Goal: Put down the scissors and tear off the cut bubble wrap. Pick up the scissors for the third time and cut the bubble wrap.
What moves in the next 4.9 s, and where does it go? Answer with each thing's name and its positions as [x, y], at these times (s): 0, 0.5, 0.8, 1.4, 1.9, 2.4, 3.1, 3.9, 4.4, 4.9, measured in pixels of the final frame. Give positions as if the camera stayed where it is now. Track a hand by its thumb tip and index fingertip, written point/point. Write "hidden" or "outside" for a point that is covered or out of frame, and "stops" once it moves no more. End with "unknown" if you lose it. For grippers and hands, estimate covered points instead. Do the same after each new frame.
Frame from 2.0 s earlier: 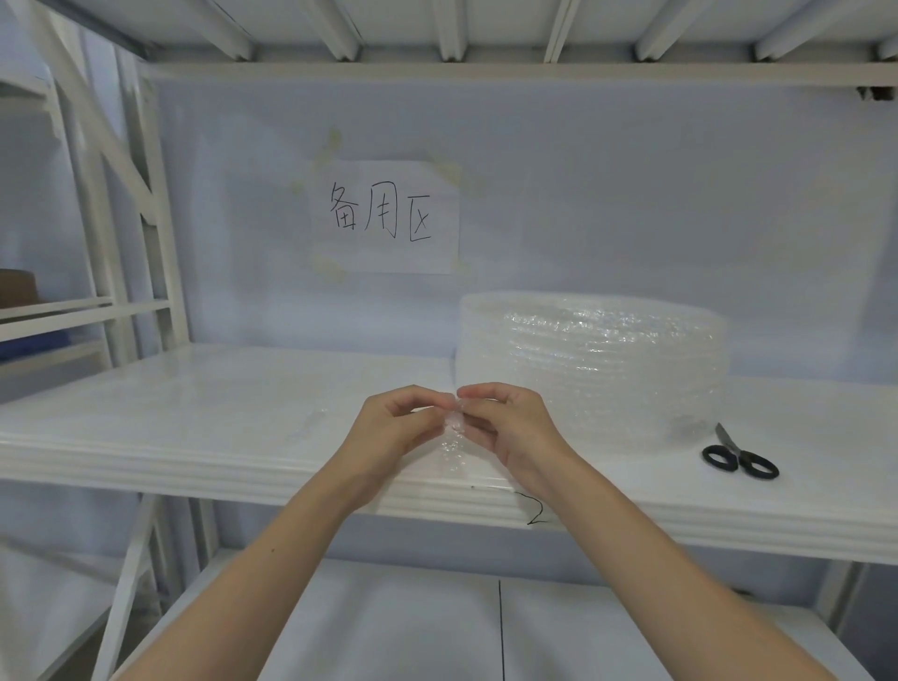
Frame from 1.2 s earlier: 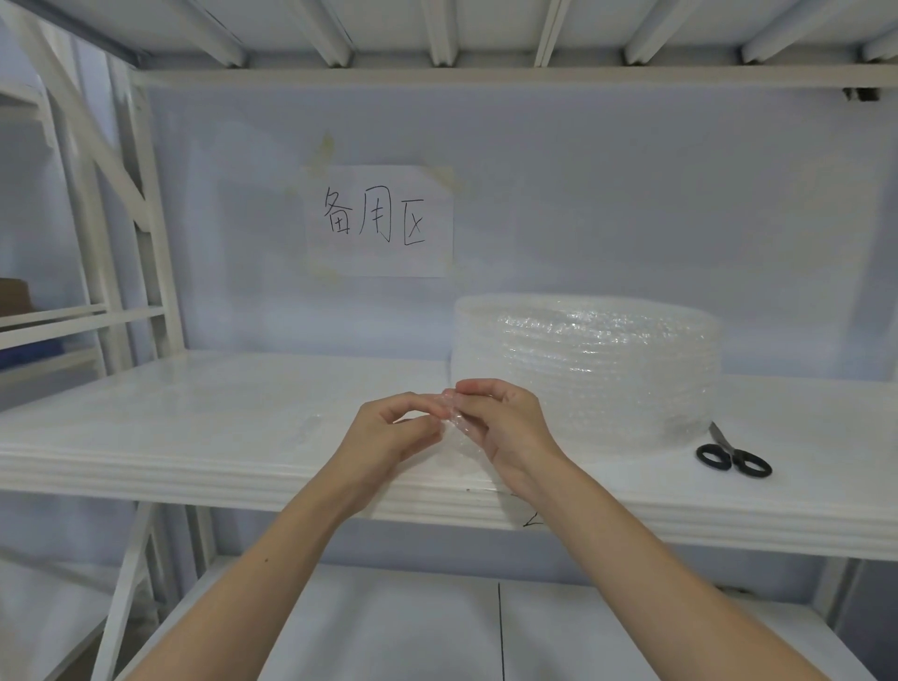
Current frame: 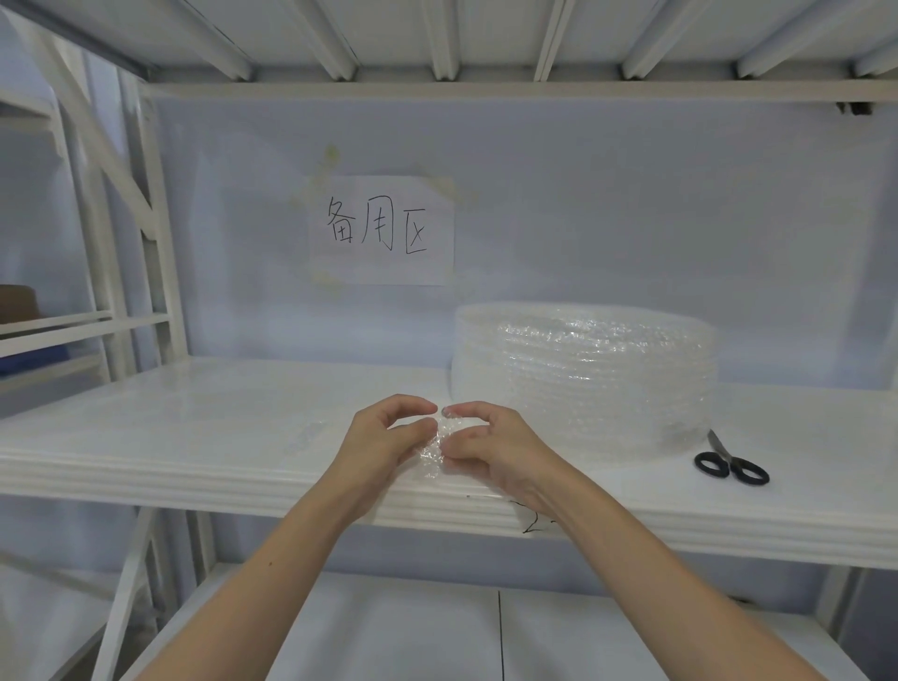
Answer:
black-handled scissors: [730, 462] [730, 462] [730, 462] [730, 462] [730, 462] [730, 462] [730, 462] [730, 462] [761, 469] [830, 483]
small bubble wrap piece: [436, 444] [444, 435] [452, 428] [451, 435] [422, 436] [360, 439] [355, 435] [372, 443] stops
left hand: [433, 426]/[436, 412] [439, 422]/[439, 409] [442, 423]/[444, 420] [444, 430]/[445, 430] [422, 422]/[418, 418] [349, 436]/[349, 427] [327, 452]/[346, 442] [570, 436]/[558, 434] [587, 452]/[591, 458] [584, 451]/[585, 458]
right hand: [441, 451]/[441, 419] [453, 440]/[451, 422] [458, 438]/[459, 417] [461, 430]/[461, 412] [428, 406]/[435, 382] [379, 420]/[376, 420] [382, 419]/[394, 432] [727, 452]/[751, 472] [747, 478]/[767, 470] [809, 492]/[842, 516]

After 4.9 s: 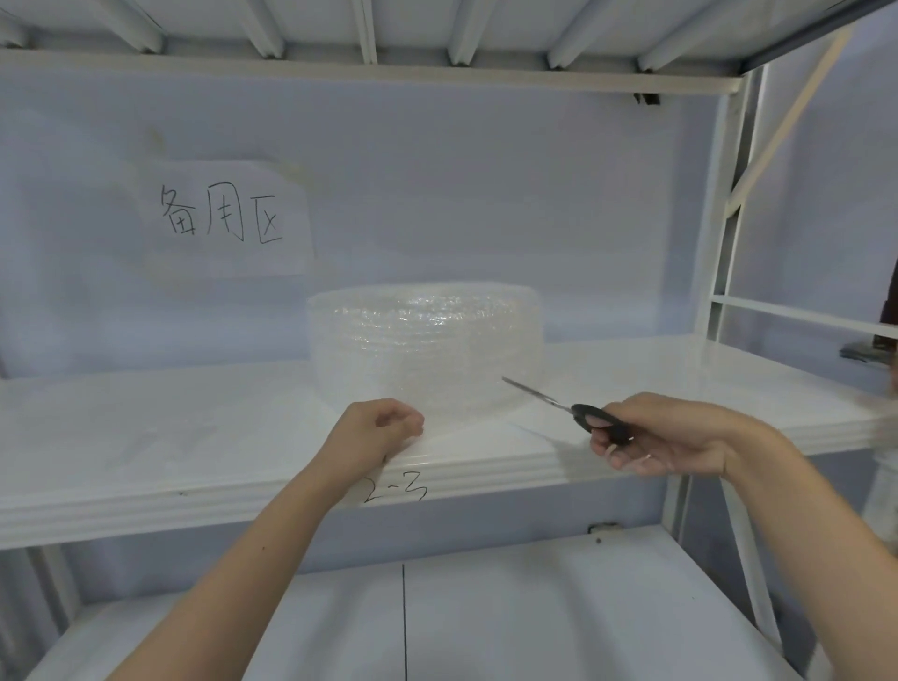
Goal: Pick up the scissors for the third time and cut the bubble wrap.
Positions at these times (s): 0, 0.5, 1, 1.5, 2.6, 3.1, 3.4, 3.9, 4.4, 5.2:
black-handled scissors: [578, 411] [474, 486] [460, 466] [455, 459] [451, 458] [443, 462] [447, 461] [448, 454] [446, 456] [438, 462]
left hand: [418, 418]/[421, 424] [412, 406]/[415, 416] [414, 398]/[414, 407] [425, 398]/[421, 428] [425, 420]/[430, 435] [421, 418]/[424, 434] [416, 413]/[418, 433] [418, 415]/[413, 442] [417, 413]/[410, 440] [402, 408]/[409, 425]
right hand: [581, 422]/[599, 437] [470, 478]/[480, 536] [456, 453]/[460, 513] [453, 451]/[453, 502] [445, 451]/[456, 506] [443, 453]/[445, 506] [446, 451]/[446, 505] [448, 440]/[449, 494] [449, 449]/[456, 494] [437, 457]/[447, 500]

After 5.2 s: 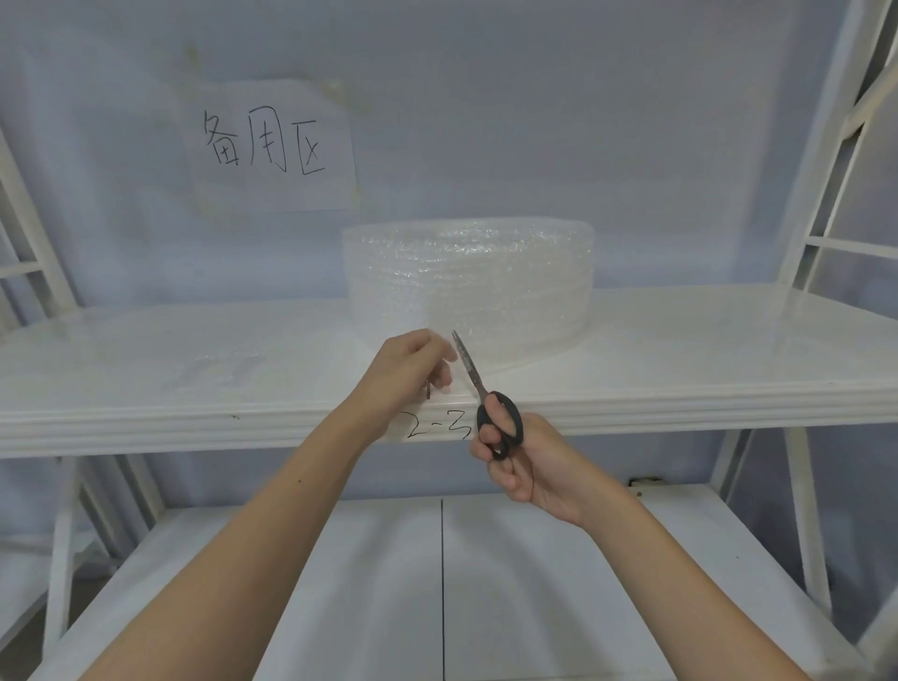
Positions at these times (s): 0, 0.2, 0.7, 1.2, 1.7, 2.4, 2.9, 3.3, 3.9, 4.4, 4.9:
black-handled scissors: [485, 400] [487, 401] [474, 385] [480, 390] [474, 379] [472, 380] [470, 369] [472, 365] [470, 366] [475, 367] [469, 348]
left hand: [447, 345]/[455, 362] [443, 351]/[451, 363] [441, 349]/[449, 366] [441, 348]/[448, 364] [447, 343]/[447, 366] [436, 344]/[440, 357] [436, 330]/[439, 353] [451, 340]/[449, 364] [453, 342]/[448, 365] [453, 348]/[449, 369] [457, 348]/[452, 371]
right hand: [484, 395]/[493, 439] [489, 392]/[490, 446] [469, 382]/[478, 429] [478, 387]/[483, 438] [470, 376]/[477, 424] [464, 375]/[474, 429] [462, 370]/[476, 416] [469, 359]/[476, 414] [465, 363]/[474, 413] [470, 361]/[477, 422] [465, 341]/[468, 396]

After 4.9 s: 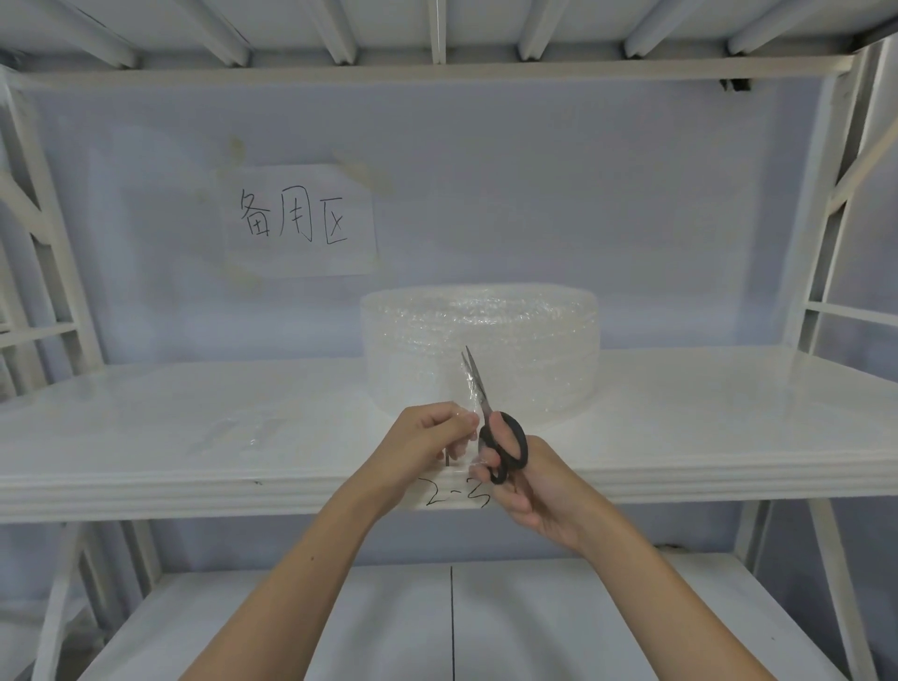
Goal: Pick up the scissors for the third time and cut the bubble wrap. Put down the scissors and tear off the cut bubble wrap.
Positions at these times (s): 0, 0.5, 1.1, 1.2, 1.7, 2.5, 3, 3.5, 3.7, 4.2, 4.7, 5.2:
black-handled scissors: [490, 418] [493, 414] [488, 416] [486, 416] [496, 444] [480, 410] [481, 394] [483, 352] [537, 299] [618, 404] [599, 416] [599, 416]
small bubble wrap piece: [466, 425] [467, 427] [459, 412] [459, 416] [460, 420] [459, 422] [460, 427] [456, 426] [454, 420] [456, 421] [457, 415] [424, 420]
left hand: [477, 416]/[472, 440] [476, 420]/[470, 446] [465, 375]/[472, 404] [460, 381]/[471, 403] [457, 385]/[464, 411] [467, 396]/[471, 423] [469, 402]/[471, 428] [462, 402]/[463, 429] [463, 398]/[470, 424] [460, 397]/[470, 423] [459, 394]/[474, 412] [428, 398]/[439, 399]
right hand: [487, 413]/[489, 466] [489, 400]/[500, 465] [477, 412]/[492, 464] [476, 413]/[494, 465] [488, 445]/[502, 495] [466, 409]/[467, 451] [468, 397]/[482, 443] [476, 344]/[483, 394] [519, 304]/[502, 351] [636, 404]/[646, 430] [591, 391]/[591, 402] [432, 415]/[434, 412]

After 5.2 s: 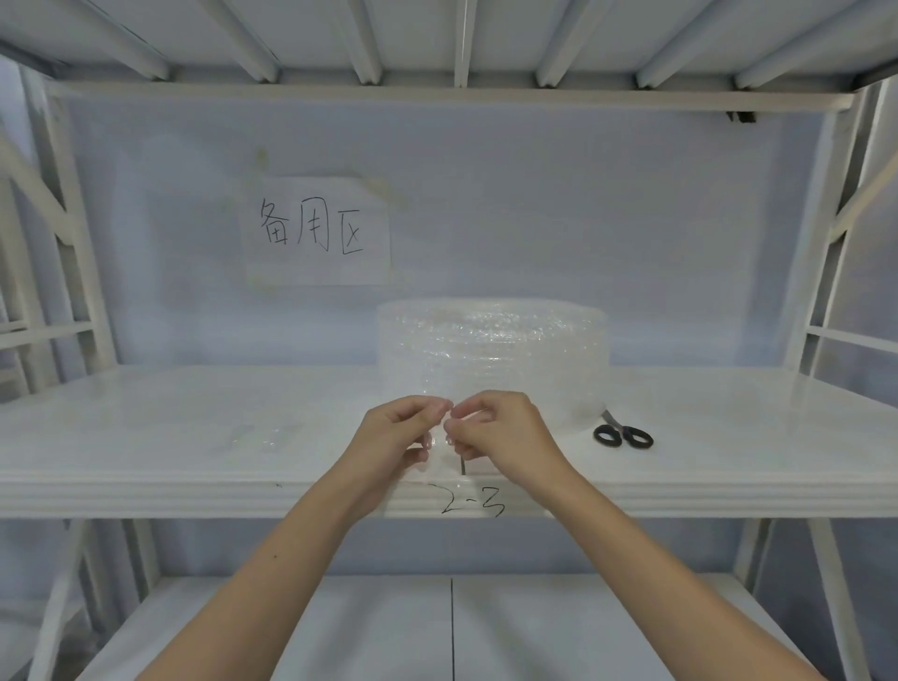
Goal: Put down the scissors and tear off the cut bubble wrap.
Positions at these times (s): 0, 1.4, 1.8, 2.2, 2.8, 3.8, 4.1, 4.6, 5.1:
small bubble wrap piece: [443, 428] [378, 434] [335, 426] [309, 429] [284, 431] [268, 432] [271, 434] [263, 434] [252, 435]
left hand: [448, 407]/[458, 409] [372, 431]/[379, 427] [303, 411]/[303, 396] [205, 392]/[211, 388] [198, 399]/[218, 395] [198, 399]/[218, 395] [234, 409]/[239, 408] [241, 406]/[246, 403] [212, 377]/[227, 388]
right hand: [451, 424]/[452, 421] [388, 409]/[387, 403] [349, 409]/[349, 401] [325, 413]/[329, 409] [316, 413]/[316, 417] [293, 432]/[297, 427] [302, 432]/[304, 423] [295, 441]/[296, 431] [284, 444]/[287, 434]

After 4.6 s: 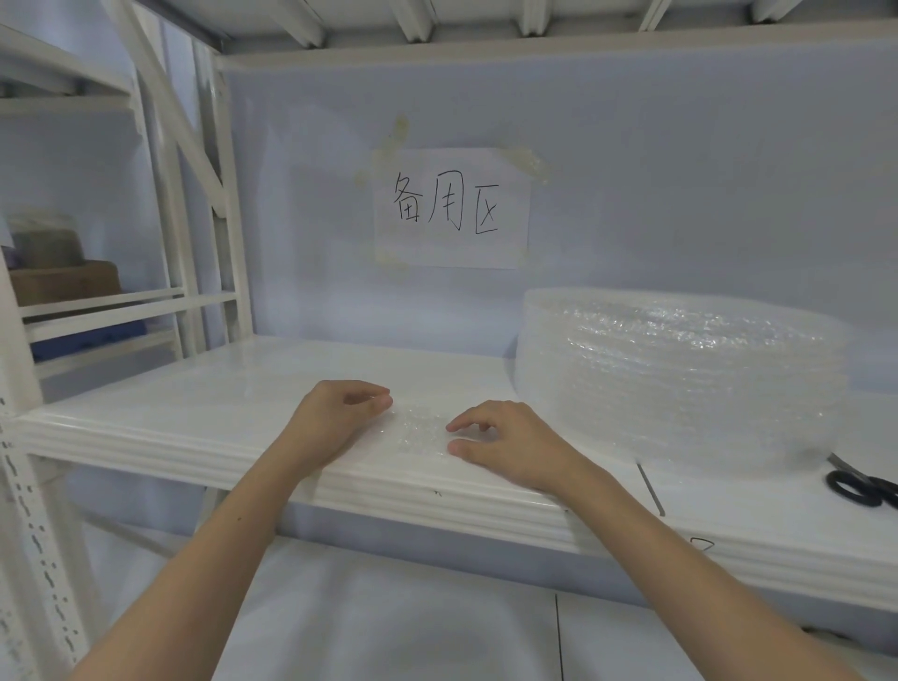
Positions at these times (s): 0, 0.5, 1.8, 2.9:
left hand: [388, 395]/[391, 391] [364, 361]/[375, 374] [338, 363]/[364, 399] [367, 366]/[385, 399]

